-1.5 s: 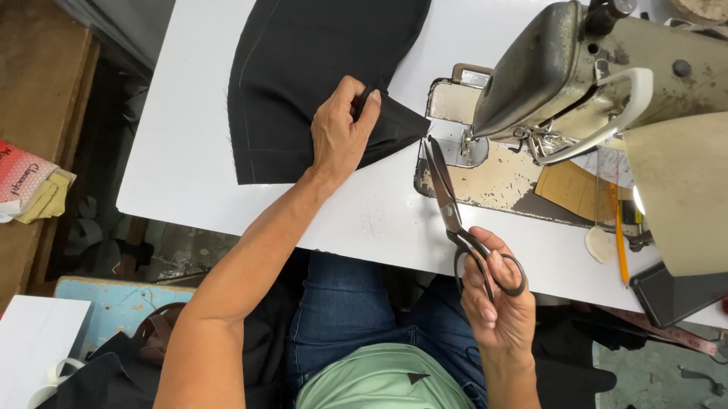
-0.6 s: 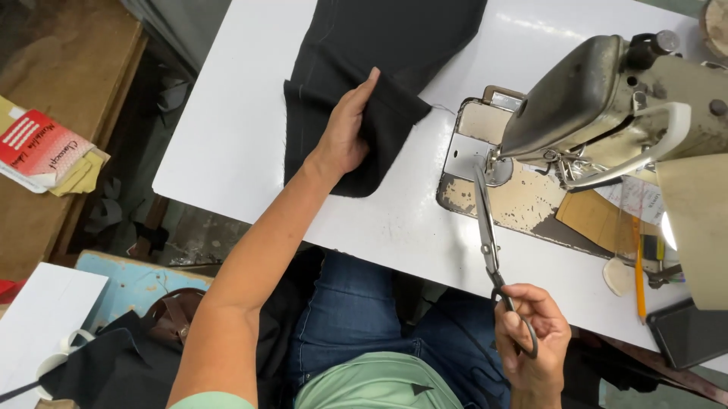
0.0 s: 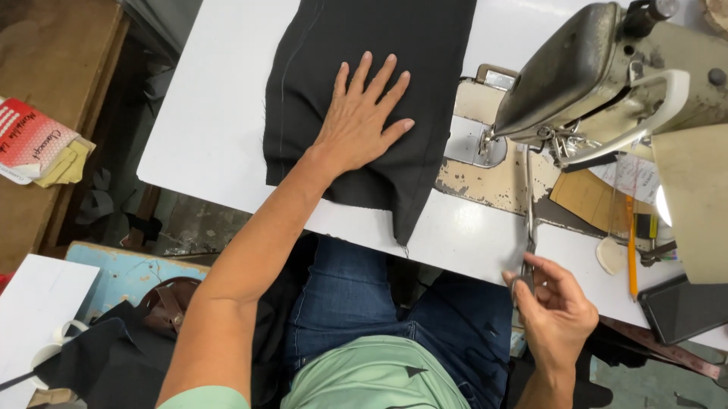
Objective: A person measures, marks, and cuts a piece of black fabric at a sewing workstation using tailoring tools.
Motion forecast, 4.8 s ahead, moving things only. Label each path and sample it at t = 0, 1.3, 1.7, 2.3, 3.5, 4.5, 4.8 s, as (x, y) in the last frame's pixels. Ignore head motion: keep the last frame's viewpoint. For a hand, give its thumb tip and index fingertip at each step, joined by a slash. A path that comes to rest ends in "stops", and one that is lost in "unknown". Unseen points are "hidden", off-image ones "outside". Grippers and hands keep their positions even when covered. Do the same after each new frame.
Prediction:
sewn black fabric panel: (364, 102) (351, 183) (396, 209) (394, 168) (382, 166) (382, 168) (380, 161)
left hand: (410, 122)/(407, 76) (424, 79)/(435, 61) unknown
right hand: (511, 275)/(530, 255) (413, 305)/(415, 309) (502, 316)/(507, 313) (438, 315)/(433, 308) (423, 320)/(418, 310) (409, 314)/(407, 305) (387, 317)/(390, 308)

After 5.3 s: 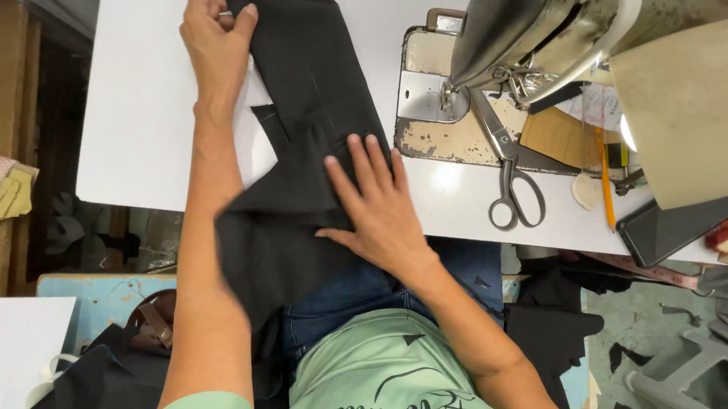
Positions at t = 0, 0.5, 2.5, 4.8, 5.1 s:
sewn black fabric panel: (313, 148) (284, 171) hidden hidden hidden
black fabric panel with blue edge: hidden hidden hidden (256, 246) (364, 103)
left hand: (247, 7)/(226, 18) (207, 65)/(208, 54) (168, 109)/(180, 82) unknown
right hand: (324, 232)/(330, 158) (356, 249)/(298, 228) (558, 339)/(568, 332) (418, 268)/(415, 242) (443, 198)/(456, 160)

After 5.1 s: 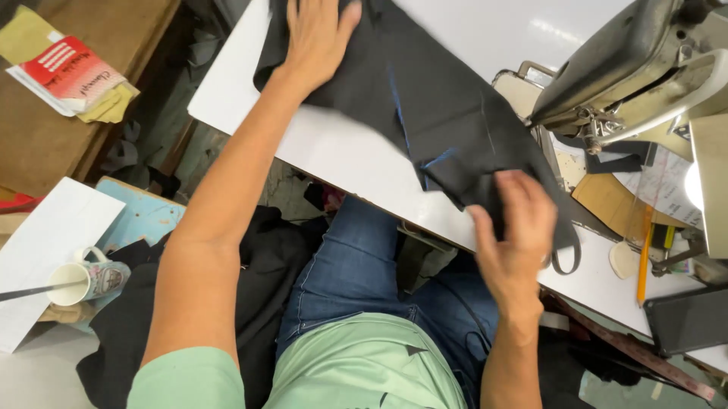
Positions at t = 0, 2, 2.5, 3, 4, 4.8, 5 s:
black fabric panel with blue edge: (432, 108) (401, 107) (406, 105) (393, 102) (413, 78) stops
clear straight ruler: (648, 193) (648, 193) (648, 193) (648, 193) hidden (707, 345) outside
right hand: (477, 207)/(500, 175) (482, 221)/(495, 206) (429, 221)/(463, 176) (462, 219)/(463, 191) (633, 241)/(637, 218) (727, 390)/outside outside/(727, 401)

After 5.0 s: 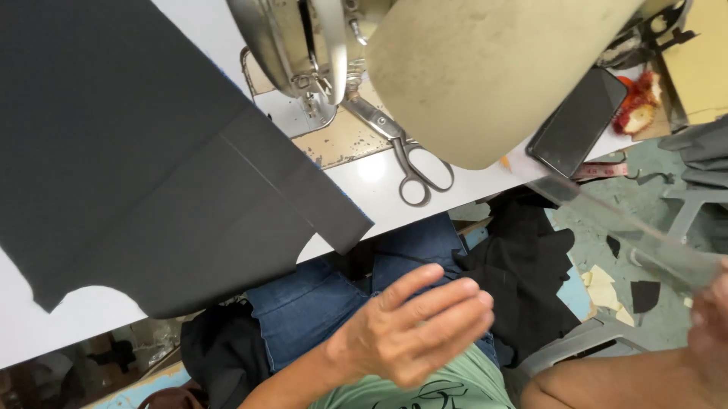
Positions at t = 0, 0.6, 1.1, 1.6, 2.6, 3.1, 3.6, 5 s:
clear straight ruler: (626, 227) (309, 295) (211, 292) (215, 301) outside (211, 395) (279, 292) (217, 304)
white tailor's chalk: hidden hidden (461, 139) (455, 138) (400, 315) hidden hidden hidden
left hand: (472, 335)/(489, 317) (368, 252)/(362, 230) (265, 220)/(276, 201) (278, 236)/(285, 219) outside outside (362, 275)/(372, 259) (282, 249)/(280, 234)
right hand: (629, 227)/(628, 213) (451, 218)/(449, 196) (469, 145)/(474, 130) (463, 141)/(458, 114) (377, 339)/(363, 329) (381, 311)/(380, 311) (402, 277)/(400, 277) (406, 254)/(398, 254)

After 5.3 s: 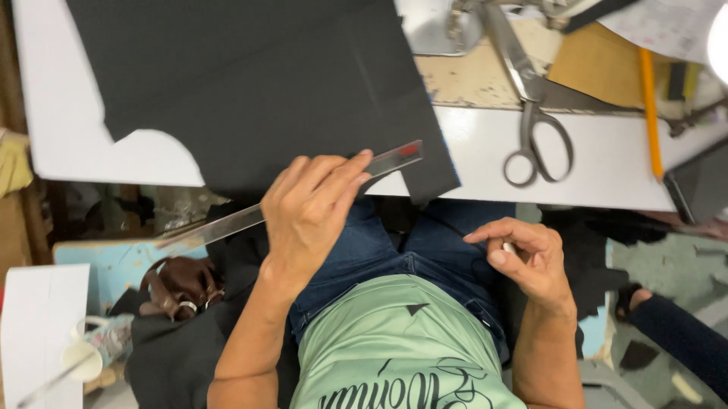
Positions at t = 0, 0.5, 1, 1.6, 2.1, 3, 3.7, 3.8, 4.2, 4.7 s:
clear straight ruler: (290, 202) (286, 199) (290, 204) (272, 74) stops
white tailor's chalk: (508, 249) (662, 280) hidden hidden hidden hidden hidden hidden (544, 246) (488, 295)
pink measuring tape: (671, 219) (671, 219) (671, 219) (632, 252) (571, 292) (462, 249) (464, 244) (468, 246) (494, 263) (417, 252)
left hand: (366, 172)/(368, 159) (369, 167)/(372, 158) (371, 172)/(374, 163) (363, 50)/(366, 30) (512, 295)/(504, 252) (438, 222)/(450, 204) (450, 259)/(465, 248) (452, 254)/(465, 248) (452, 296)/(465, 296) (523, 284)/(540, 268)
right hand: (485, 248)/(475, 242) (652, 257)/(644, 257) (609, 218)/(611, 198) (559, 262)/(540, 253) (406, 387)/(404, 377) (539, 258)/(527, 279) (511, 219)/(504, 236) (506, 219)/(502, 224) (540, 218)/(533, 221) (453, 295)/(456, 283)

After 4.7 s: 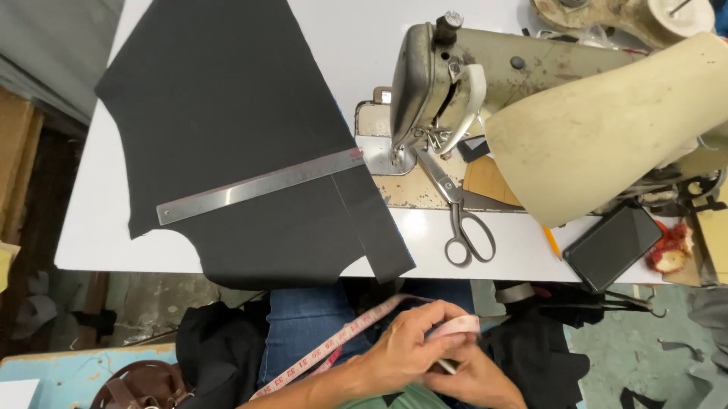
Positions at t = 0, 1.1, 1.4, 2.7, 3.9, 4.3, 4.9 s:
white tailor's chalk: (447, 366) (449, 323) (450, 310) (399, 317) (390, 327) stops
pink measuring tape: (375, 316) (310, 339) (309, 325) (318, 306) stops
left hand: (460, 334)/(472, 321) (405, 325)/(406, 288) (348, 248)/(353, 245) (349, 240)/(355, 239) stops
right hand: (416, 370)/(417, 357) (408, 307)/(406, 305) (424, 292)/(416, 288) (391, 325)/(379, 308) (382, 334)/(375, 320) stops

